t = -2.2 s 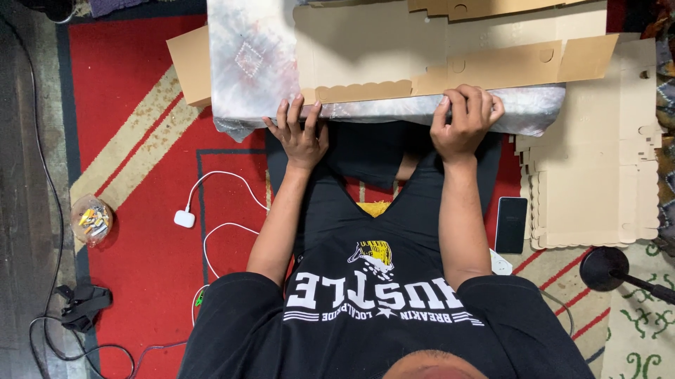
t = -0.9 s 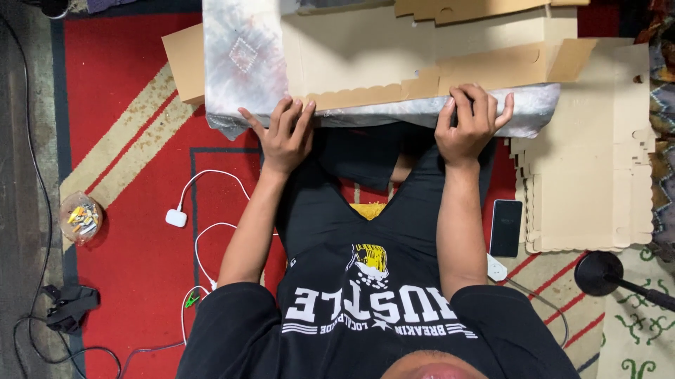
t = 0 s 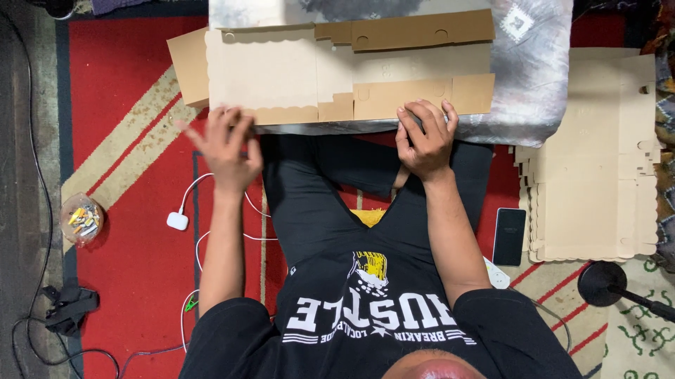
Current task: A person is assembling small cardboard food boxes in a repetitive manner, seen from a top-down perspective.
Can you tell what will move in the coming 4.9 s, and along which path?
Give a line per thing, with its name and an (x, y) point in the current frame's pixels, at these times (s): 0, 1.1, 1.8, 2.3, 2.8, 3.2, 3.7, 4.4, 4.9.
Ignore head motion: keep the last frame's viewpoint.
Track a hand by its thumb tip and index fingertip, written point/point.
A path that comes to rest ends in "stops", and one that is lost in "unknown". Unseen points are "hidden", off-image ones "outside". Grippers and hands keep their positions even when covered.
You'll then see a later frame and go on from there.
left hand: (251, 135)/(254, 116) (374, 119)/(373, 50) (375, 114)/(373, 52) (374, 110)/(374, 54) stops
right hand: (401, 121)/(397, 111) (393, 129)/(390, 124) (403, 133)/(400, 128) (410, 133)/(407, 129) (409, 132)/(414, 130) (421, 127)/(424, 129) (451, 123)/(450, 126) (458, 122)/(456, 130) (465, 120)/(462, 131)

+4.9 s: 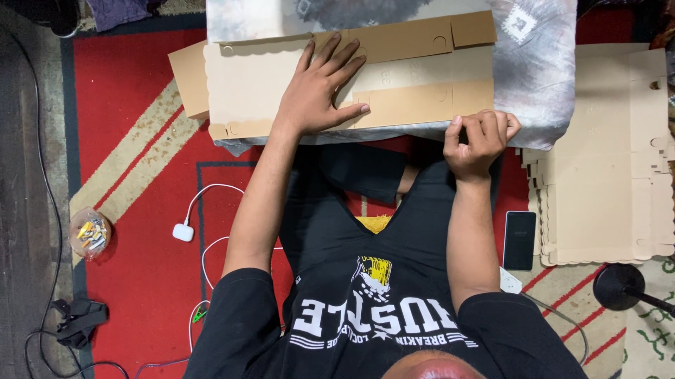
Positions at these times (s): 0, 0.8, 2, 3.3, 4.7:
die-cut cardboard box blank with folded flaps: (351, 76) (352, 76) (328, 84) (296, 89) (296, 88)
left hand: (368, 107)/(366, 56) (368, 107)/(367, 55) (338, 109)/(333, 66) (373, 28)/(357, 35) (373, 28)/(382, 15)
right hand: (462, 118)/(459, 128) (464, 116)/(461, 127) (428, 112)/(427, 113) (407, 113)/(407, 113) (427, 106)/(427, 106)

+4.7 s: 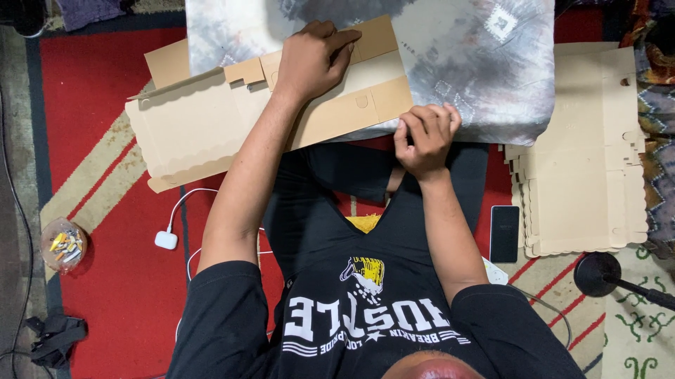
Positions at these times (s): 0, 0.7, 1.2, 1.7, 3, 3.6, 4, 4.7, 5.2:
right hand: (403, 121)/(403, 121) (392, 125)/(394, 124) (391, 126)/(393, 123) (395, 124)/(395, 123) (401, 122)/(400, 122) (404, 120)/(404, 120) (400, 122)/(398, 124) (385, 127)/(381, 128) (383, 128)/(380, 125)

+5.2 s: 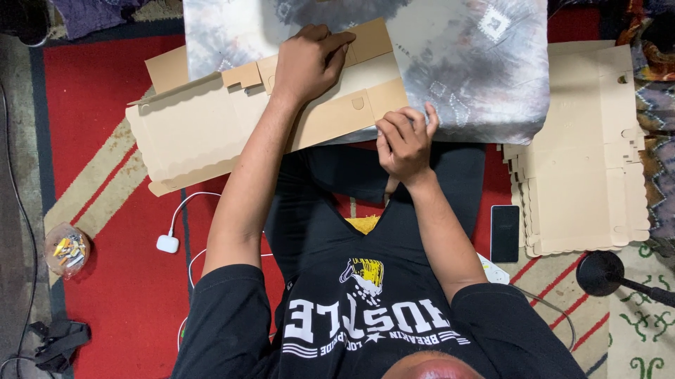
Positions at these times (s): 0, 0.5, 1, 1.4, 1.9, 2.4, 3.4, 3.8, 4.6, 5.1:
left hand: (342, 47)/(350, 35) (341, 48)/(350, 35) (341, 48)/(350, 35) (342, 46)/(351, 35) (342, 47)/(350, 35) (342, 47)/(351, 35) (342, 44)/(343, 36) (342, 46)/(339, 42) (340, 41)/(331, 32) (343, 44)/(329, 34)
right hand: (382, 128)/(379, 126) (383, 128)/(381, 127) (384, 128)/(381, 128) (395, 125)/(394, 122) (395, 123)/(394, 121) (389, 126)/(389, 123) (387, 127)/(383, 128) (388, 127)/(384, 127) (396, 124)/(394, 124) (396, 124)/(393, 124)

